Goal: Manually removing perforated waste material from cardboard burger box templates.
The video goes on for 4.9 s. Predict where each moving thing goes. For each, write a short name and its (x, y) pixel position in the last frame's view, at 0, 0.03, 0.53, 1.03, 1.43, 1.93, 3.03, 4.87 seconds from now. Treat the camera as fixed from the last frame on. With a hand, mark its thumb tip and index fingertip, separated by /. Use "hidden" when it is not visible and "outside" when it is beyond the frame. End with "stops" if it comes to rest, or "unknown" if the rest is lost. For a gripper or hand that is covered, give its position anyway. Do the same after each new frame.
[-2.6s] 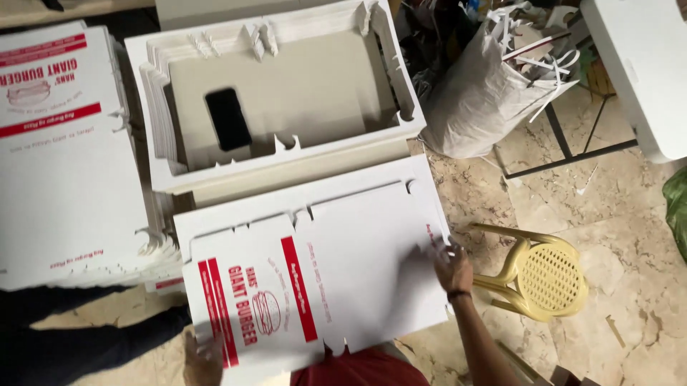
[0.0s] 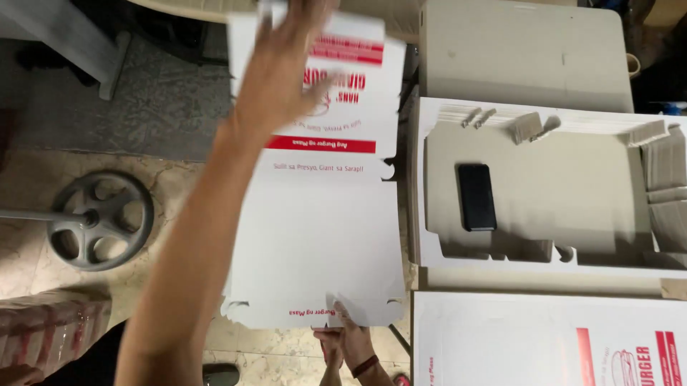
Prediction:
trimmed white and red burger box blanks: (317, 177) (316, 179) (320, 187) (319, 181) (307, 180) (301, 184) (309, 184) (309, 184)
perforated burger box sheets with waste border: (558, 343) (558, 343) (558, 343) (558, 343) (558, 343) (558, 343) (535, 361) (538, 369)
left hand: (346, 74)/(323, 15) (335, 97)/(314, 41) (262, 135)/(252, 134) (264, 131)/(253, 128) (228, 229)/(229, 206) (239, 223)/(229, 211) outside outside
right hand: (335, 308)/(335, 303) (332, 306)/(332, 301) (312, 300)/(311, 307) (385, 314)/(404, 291) (365, 290)/(391, 273) (373, 292)/(388, 283) outside outside

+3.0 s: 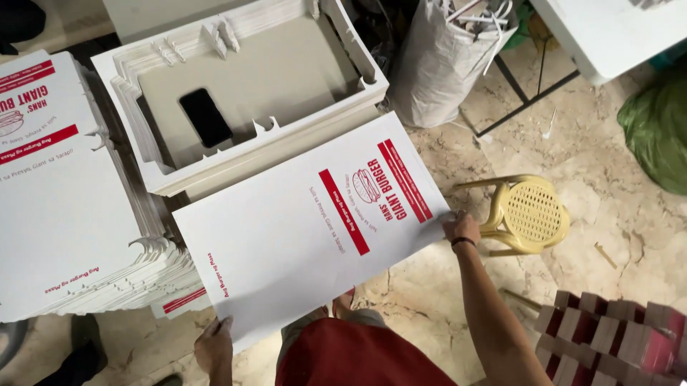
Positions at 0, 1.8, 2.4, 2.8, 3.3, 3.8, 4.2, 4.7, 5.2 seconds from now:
perforated burger box sheets with waste border: (317, 223) (314, 229) (321, 223) (329, 223) (328, 248) (325, 247) (321, 249) (320, 247) (324, 257)
left hand: (228, 319)/(224, 321) (287, 340)/(287, 343) (361, 318)/(358, 301) (288, 322)/(279, 310) (242, 360)/(230, 358) (366, 267)/(331, 248) (432, 229)/(390, 199) (412, 227)/(387, 192) (364, 177)/(351, 145)
right hand: (445, 222)/(453, 218) (436, 220)/(432, 226) (438, 229)/(440, 214) (451, 223)/(452, 216) (445, 247)/(448, 248) (446, 237)/(438, 237) (442, 247)/(439, 250) (452, 235)/(446, 242) (412, 160)/(426, 177)

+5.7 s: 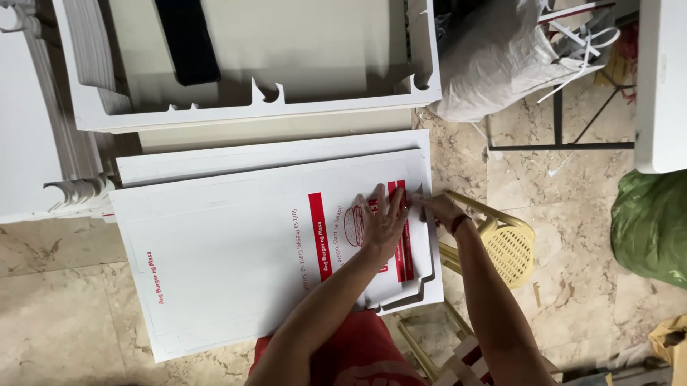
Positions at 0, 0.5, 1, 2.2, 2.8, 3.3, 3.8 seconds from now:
perforated burger box sheets with waste border: (284, 249) (284, 250) (287, 249) (294, 250) (302, 243) (298, 263) (297, 251)
left hand: (386, 240)/(405, 209) (388, 225)/(399, 198) (371, 228)/(384, 184) (308, 313)/(334, 290) (304, 320)/(335, 312) (330, 329)/(339, 294) (318, 318)/(334, 277)
right hand: (415, 195)/(419, 215) (424, 172)/(422, 176) (387, 172)/(406, 161) (413, 314)/(399, 303) (331, 303)/(323, 304) unknown

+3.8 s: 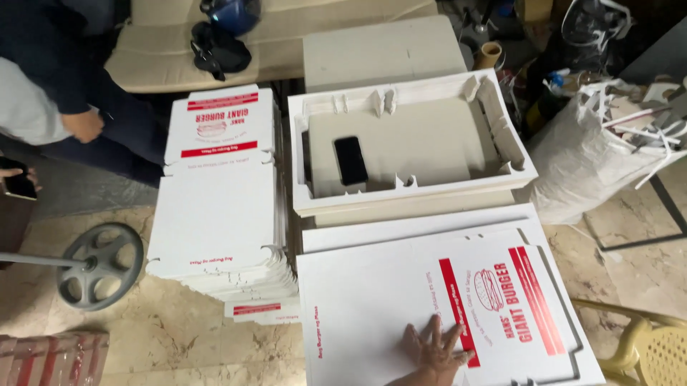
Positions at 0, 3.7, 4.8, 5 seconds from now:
perforated burger box sheets with waste border: (432, 316) (415, 268) (431, 318) (430, 319)
left hand: outside/(472, 348) (365, 338)/(374, 305) outside/(359, 355) (314, 385)/(360, 354)
right hand: (447, 374)/(449, 372) (361, 299)/(352, 296) outside outside

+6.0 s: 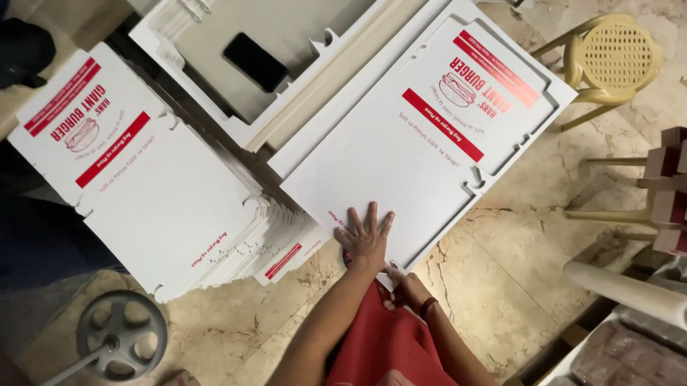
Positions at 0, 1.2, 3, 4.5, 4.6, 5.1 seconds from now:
perforated burger box sheets with waste border: (425, 142) (425, 136) (580, 117) (401, 166) (406, 155) (415, 136)
left hand: (376, 256)/(390, 214) (357, 235)/(358, 181) (523, 99)/(515, 100) (373, 268)/(358, 274) (381, 273)/(361, 267) (384, 264)/(369, 271)
right hand: (383, 267)/(383, 282) (367, 268)/(373, 298) (575, 224)/(578, 245) (546, 39)/(551, 53) (549, 72)/(552, 88) (526, 64)/(552, 67)

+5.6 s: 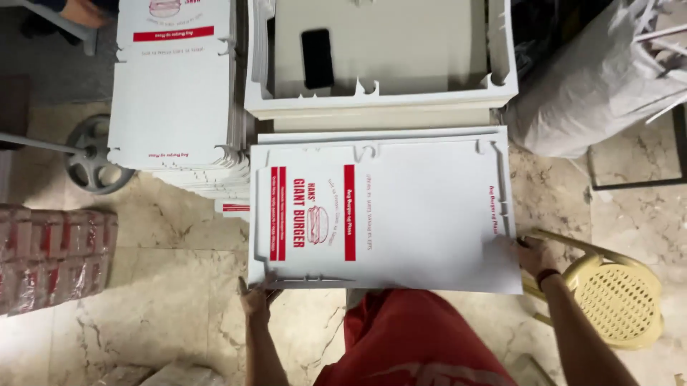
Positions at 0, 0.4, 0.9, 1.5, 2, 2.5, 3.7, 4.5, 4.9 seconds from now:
perforated burger box sheets with waste border: (376, 212) (362, 213) (360, 210) (358, 213) (362, 209) (363, 210) (364, 211) stops
left hand: (270, 273)/(240, 272) (399, 261)/(386, 228) (483, 268)/(493, 226) (478, 274)/(487, 238) (482, 271)/(491, 235) (477, 272)/(490, 234) (460, 276)/(476, 238) (459, 267)/(480, 237) (465, 260)/(480, 235)
right hand: (509, 238)/(511, 244) (494, 240)/(501, 246) (493, 248)/(503, 263) (491, 276)/(498, 279) (493, 270)/(502, 292) (490, 280)/(486, 299) (487, 275)/(477, 289) (476, 270)/(477, 285) (486, 273)/(482, 286)

